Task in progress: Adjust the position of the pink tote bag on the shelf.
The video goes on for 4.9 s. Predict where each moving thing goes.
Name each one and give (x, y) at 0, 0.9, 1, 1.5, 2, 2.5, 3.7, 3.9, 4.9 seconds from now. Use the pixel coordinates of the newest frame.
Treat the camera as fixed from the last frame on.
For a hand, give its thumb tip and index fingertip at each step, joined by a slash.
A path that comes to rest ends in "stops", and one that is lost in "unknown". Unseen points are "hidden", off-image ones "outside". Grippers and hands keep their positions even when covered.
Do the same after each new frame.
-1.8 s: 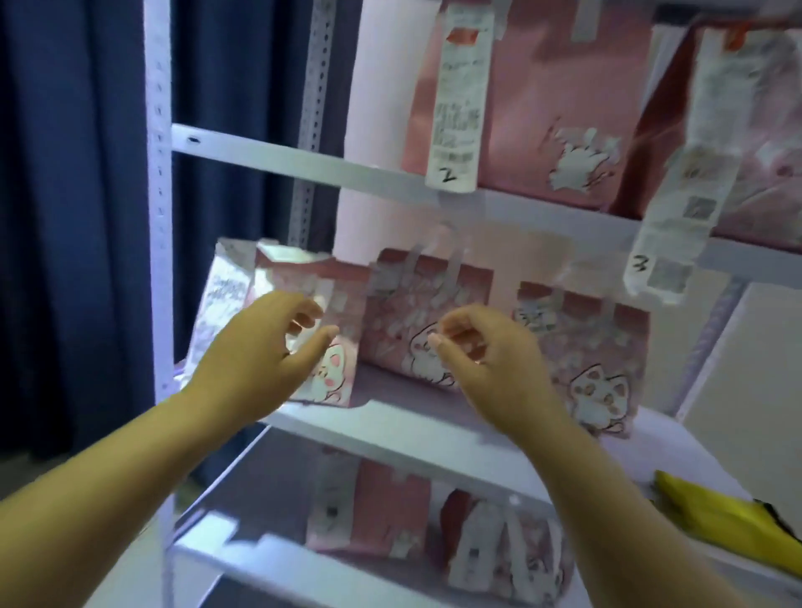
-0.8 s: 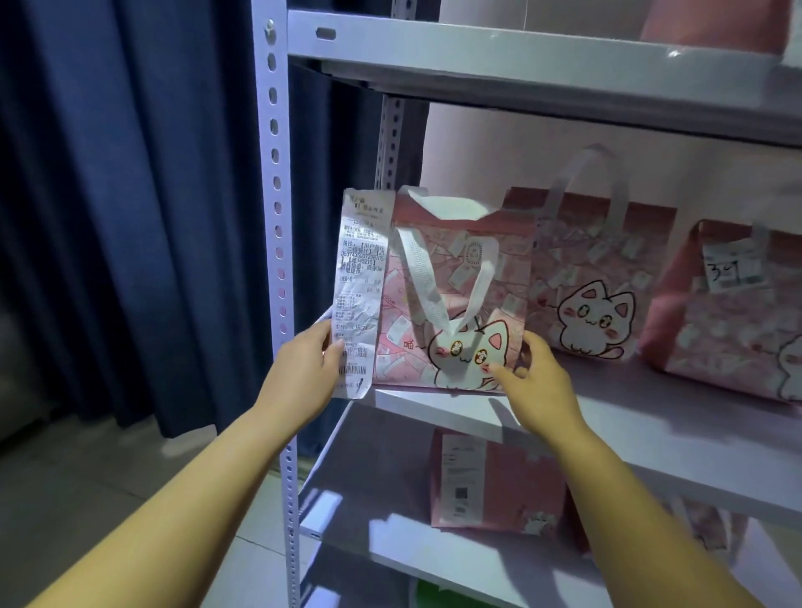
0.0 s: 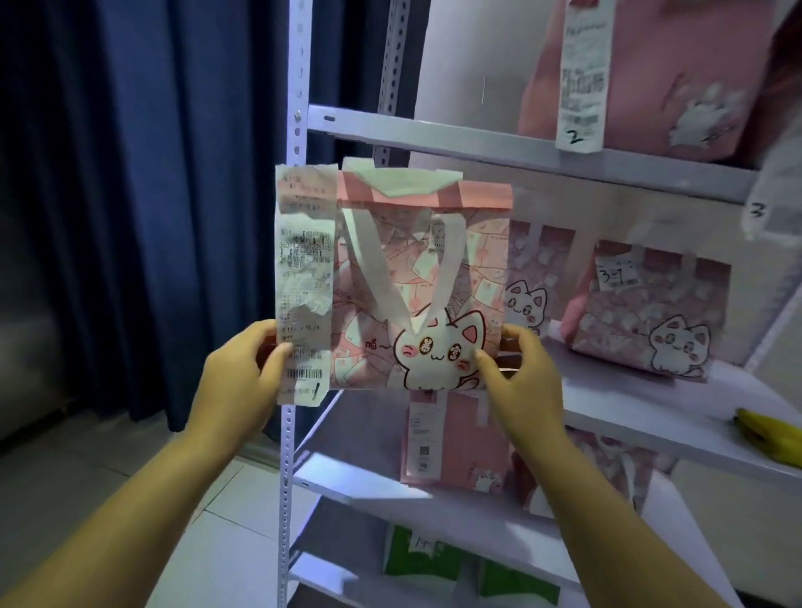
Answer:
pink cat tote bag with long receipt: (403, 286) (443, 11) (438, 28) (448, 42) (448, 45) (443, 72) stops
pink cat tote bag labeled J8022: (536, 276) (536, 276) (536, 276) (536, 276) (536, 276) (536, 276) (536, 276) (536, 276) (501, 277)
left hand: (287, 342)/(296, 329) (304, 27)/(312, 22) (313, 37)/(311, 23) (331, 53)/(319, 60) (339, 47)/(330, 17) (412, 195)/(411, 178) (568, 324)/(563, 319) (550, 324)/(544, 317) (456, 282)/(447, 277)
right hand: (473, 349)/(485, 332) (506, 62)/(521, 47) (497, 65)/(513, 50) (485, 77)/(510, 56) (486, 72)/(505, 56) (459, 181)/(463, 188) (658, 343)/(659, 350) (638, 341)/(636, 342) (537, 299)/(544, 298)

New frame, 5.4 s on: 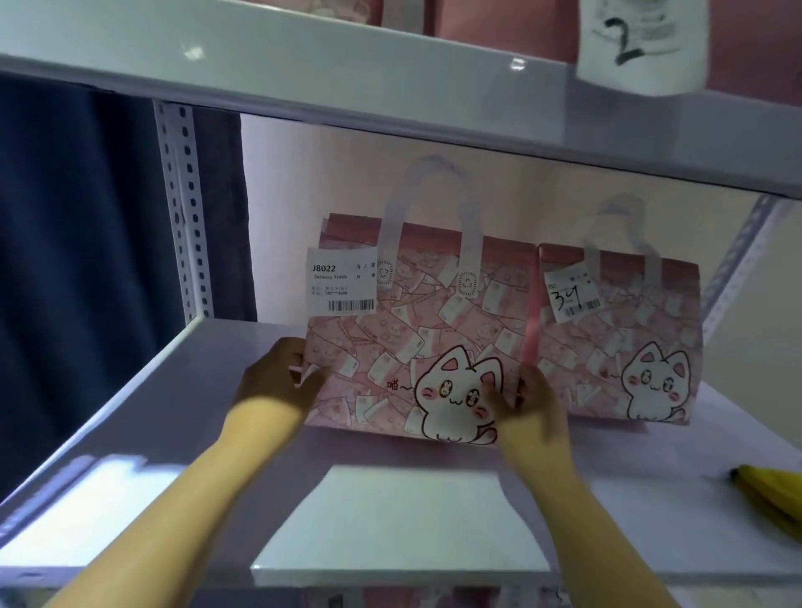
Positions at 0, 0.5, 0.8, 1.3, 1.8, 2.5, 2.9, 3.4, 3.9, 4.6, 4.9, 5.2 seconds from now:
pink cat tote bag labeled J8022: (420, 332) (503, 492) outside outside outside outside outside outside outside outside stops
left hand: (333, 363)/(318, 353) (348, 552)/(324, 537) outside outside outside outside outside outside outside outside outside outside
right hand: (486, 378)/(495, 383) (609, 549)/(622, 527) outside outside outside outside outside outside outside outside outside outside

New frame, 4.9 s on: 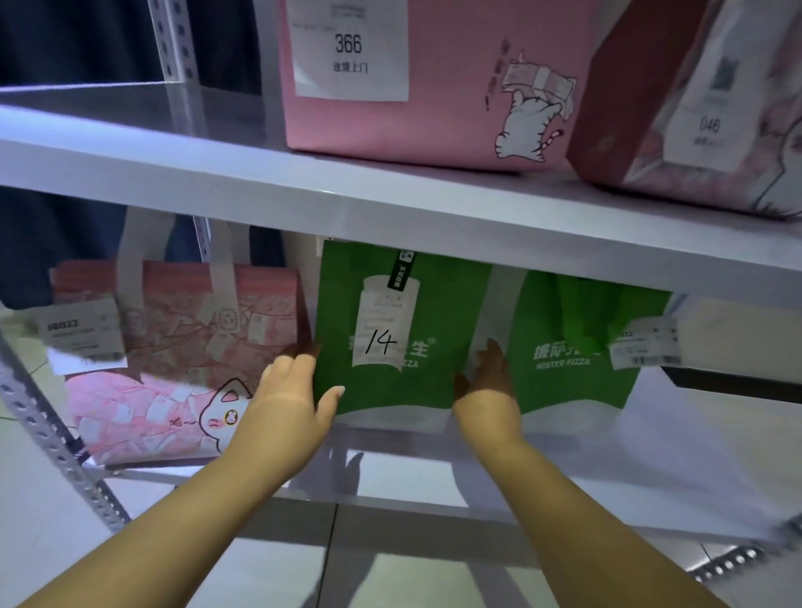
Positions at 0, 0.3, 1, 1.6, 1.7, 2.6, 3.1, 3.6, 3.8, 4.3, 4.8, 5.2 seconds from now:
green pizza bag numbered 14: (399, 336) (405, 341) (439, 418) outside hidden hidden hidden hidden hidden outside outside outside
left hand: (337, 384)/(314, 373) (340, 375)/(316, 374) (343, 428)/(346, 412) outside unknown
right hand: (461, 374)/(482, 341) (475, 375)/(468, 382) (530, 454)/(518, 459) outside unknown

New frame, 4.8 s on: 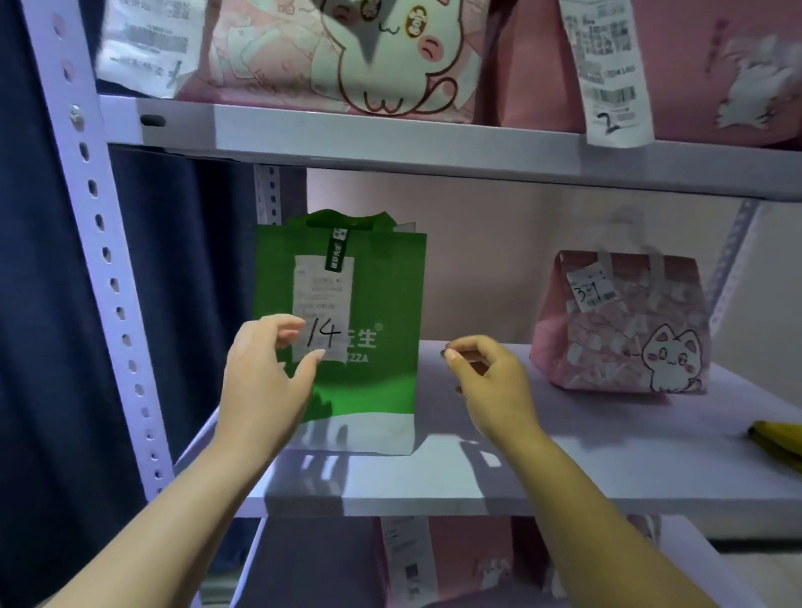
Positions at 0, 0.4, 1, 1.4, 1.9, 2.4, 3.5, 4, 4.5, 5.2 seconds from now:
pink cat tote bag numbered 39: (627, 323) (627, 323) (627, 323) (627, 323) (612, 338) (560, 355) (514, 356) stops
left hand: (321, 351)/(307, 323) (492, 364)/(492, 349) (593, 366)/(575, 346) (596, 354)/(588, 340) (570, 380)/(572, 354) (514, 419)/(499, 376) (541, 521)/(540, 501) outside outside outside/(598, 593)
right hand: (450, 351)/(444, 352) (558, 362)/(557, 363) (702, 360)/(707, 352) (686, 364)/(689, 356) (681, 383)/(687, 369) (640, 411)/(644, 394) (695, 505)/(700, 503) outside outside outside/(721, 601)

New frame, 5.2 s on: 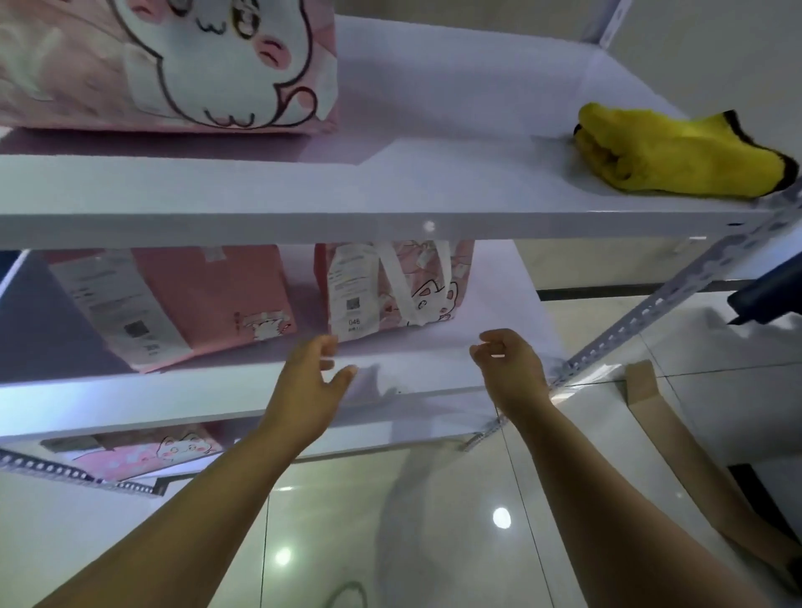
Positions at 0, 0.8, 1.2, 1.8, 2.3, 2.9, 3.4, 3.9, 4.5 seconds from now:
pink cat tote bag labeled 046: (395, 286) (404, 284) (436, 359) (544, 571) hidden hidden outside outside outside
left hand: (353, 362)/(339, 336) (345, 343)/(341, 313) (351, 416)/(348, 413) outside unknown
right hand: (475, 345)/(479, 334) (462, 321)/(463, 302) (509, 388)/(506, 386) (648, 523)/(657, 538) unknown

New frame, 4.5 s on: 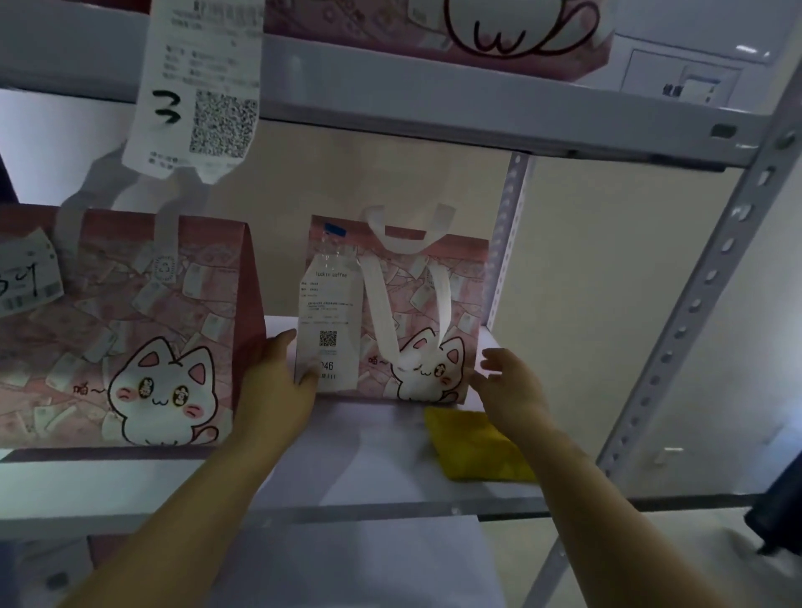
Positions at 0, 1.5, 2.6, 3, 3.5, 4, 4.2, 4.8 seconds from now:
pink cat tote bag labeled 046: (392, 311) (385, 311) (385, 311) (385, 311) (388, 316) (390, 346) (385, 352) (387, 355)
folded yellow cloth: (479, 445) (511, 438) (511, 445) (549, 452) stops
left hand: (311, 366)/(295, 330) (494, 458)/(499, 429) (425, 440)/(430, 416) (334, 382)/(309, 321) (307, 386)/(299, 348) (301, 426)/(289, 371) (292, 438)/(283, 378) (254, 490)/(242, 426)
right hand: (466, 368)/(479, 350) (534, 453)/(525, 431) (501, 434)/(479, 404) (460, 368)/(487, 330) (454, 379)/(458, 352) (470, 413)/(476, 379) (465, 423)/(470, 387) (453, 455)/(468, 425)

